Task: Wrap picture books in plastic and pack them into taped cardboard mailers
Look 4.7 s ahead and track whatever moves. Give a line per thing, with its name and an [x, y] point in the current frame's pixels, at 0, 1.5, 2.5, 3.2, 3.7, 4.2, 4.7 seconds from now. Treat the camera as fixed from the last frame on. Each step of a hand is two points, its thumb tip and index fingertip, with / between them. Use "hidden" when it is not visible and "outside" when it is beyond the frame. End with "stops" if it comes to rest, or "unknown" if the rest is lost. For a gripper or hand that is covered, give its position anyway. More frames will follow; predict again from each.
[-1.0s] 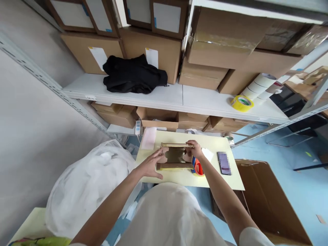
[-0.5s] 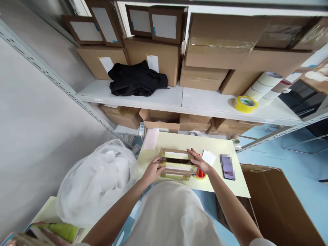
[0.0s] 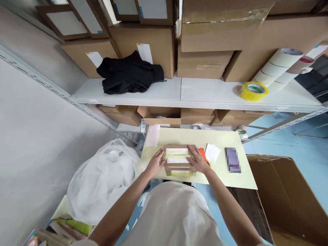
blue and orange tape dispenser: [203, 156] [207, 152] [186, 160] [183, 160] [182, 160] [189, 161] [203, 159]
left hand: [164, 160]/[166, 151] [173, 169]/[177, 163] [176, 154]/[175, 156] [157, 153]/[156, 154] [162, 158]/[160, 151] [168, 171]/[173, 150] [164, 169]/[167, 148]
right hand: [188, 158]/[189, 146] [217, 153]/[216, 152] [191, 150]/[191, 155] [188, 153]/[190, 156] [186, 154]/[189, 155] [193, 154]/[197, 159] [207, 154]/[209, 159]

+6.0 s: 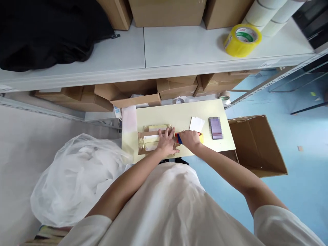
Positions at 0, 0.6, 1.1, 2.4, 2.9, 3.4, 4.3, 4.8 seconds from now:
small brown cardboard mailer box: [155, 139] [155, 140] [156, 145] [154, 133] [157, 138] [159, 144] [160, 137] [161, 132]
blue and orange tape dispenser: [186, 138] [192, 145] [189, 140] [192, 144] stops
left hand: [179, 152]/[178, 140] [179, 152]/[176, 139] [142, 143]/[134, 132] [134, 138]/[141, 133] [145, 142]/[139, 136] [139, 145]/[138, 136] [152, 151]/[141, 135] [140, 141]/[136, 133]
right hand: [181, 138]/[183, 138] [189, 144]/[191, 143] [186, 145]/[187, 140] unknown

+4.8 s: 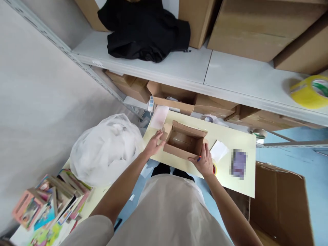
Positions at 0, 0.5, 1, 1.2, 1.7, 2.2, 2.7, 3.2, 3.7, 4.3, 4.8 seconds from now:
pale pink plastic-wrapped book package: [159, 117] [160, 115] [161, 115] [156, 116] [167, 121] [185, 141] [181, 140] [181, 140] hidden hidden hidden
left hand: [164, 141]/[163, 133] [160, 123]/[152, 120] [158, 124]/[153, 118] [150, 125]/[148, 118] [149, 120]/[151, 114] [174, 137]/[179, 131] [166, 139]/[163, 125] [164, 144]/[172, 136] [167, 142]/[164, 131] [167, 143]/[163, 133] [167, 143]/[162, 133]
right hand: [189, 157]/[204, 143] [189, 155]/[203, 143] [187, 156]/[203, 144] [188, 156]/[202, 144] [188, 155]/[202, 144] [189, 156]/[202, 144] [207, 153]/[216, 145] [197, 159]/[198, 144] [197, 151]/[202, 140] [196, 151]/[197, 140] [191, 150]/[193, 139]

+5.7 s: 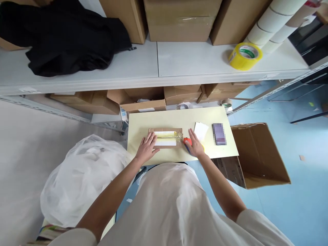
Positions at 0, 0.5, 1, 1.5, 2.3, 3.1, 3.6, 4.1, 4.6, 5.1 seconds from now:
blue and orange tape dispenser: [192, 146] [191, 144] [161, 142] [166, 141] [170, 144] [167, 140] [169, 140] [167, 138] [183, 134] [188, 134]
left hand: [159, 149]/[158, 137] [161, 150]/[159, 137] [161, 151]/[159, 138] [158, 133]/[162, 134] [162, 135]/[162, 136] [159, 132]/[159, 135] [144, 137]/[146, 141] [148, 136]/[144, 130] [159, 150]/[159, 128] [154, 152]/[153, 131]
right hand: [186, 141]/[188, 131] [194, 149]/[194, 148] [172, 130]/[183, 135] [177, 130]/[186, 135] [179, 131]/[187, 137] [177, 130]/[186, 135] [177, 131]/[187, 137] [174, 131]/[183, 137] [188, 129]/[196, 135] [191, 131]/[198, 135]

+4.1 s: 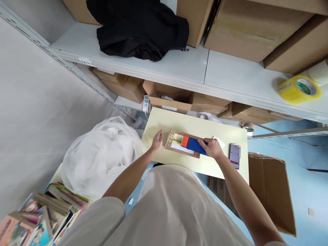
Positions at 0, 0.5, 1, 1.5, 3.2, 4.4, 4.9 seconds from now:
small brown cardboard mailer box: [181, 144] [183, 142] [178, 143] [176, 143] [175, 141] [178, 142] [177, 140]
blue and orange tape dispenser: [194, 145] [209, 146] [209, 148] [210, 148] [211, 161] [210, 162] [206, 159]
left hand: [169, 135]/[165, 128] [174, 151]/[180, 131] [168, 152]/[174, 132] [196, 157]/[198, 141] [158, 142]/[152, 133] [165, 143]/[165, 138] [169, 140]/[166, 127]
right hand: [199, 140]/[205, 148] [212, 142]/[218, 150] [211, 144]/[216, 151] [212, 145]/[216, 152] [205, 167]/[211, 159] [191, 148]/[191, 145] [199, 159]/[203, 154]

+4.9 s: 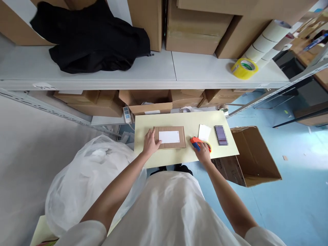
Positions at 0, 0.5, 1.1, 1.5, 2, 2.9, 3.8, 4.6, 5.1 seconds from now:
small brown cardboard mailer box: [170, 137] [170, 136] [170, 135] [170, 135] [170, 135] [167, 138] [171, 133] [171, 133] [169, 131]
blue and orange tape dispenser: [200, 145] [201, 145] [209, 135] [211, 131] [210, 145] [194, 152] [189, 128] [189, 154] [191, 129]
right hand: [194, 147]/[196, 141] [198, 151]/[200, 149] [210, 142]/[210, 144] [212, 137]/[210, 142] [205, 144]/[202, 150] [191, 150]/[186, 151] [189, 129]/[187, 126] [189, 165]/[189, 149] [194, 135]/[187, 126]

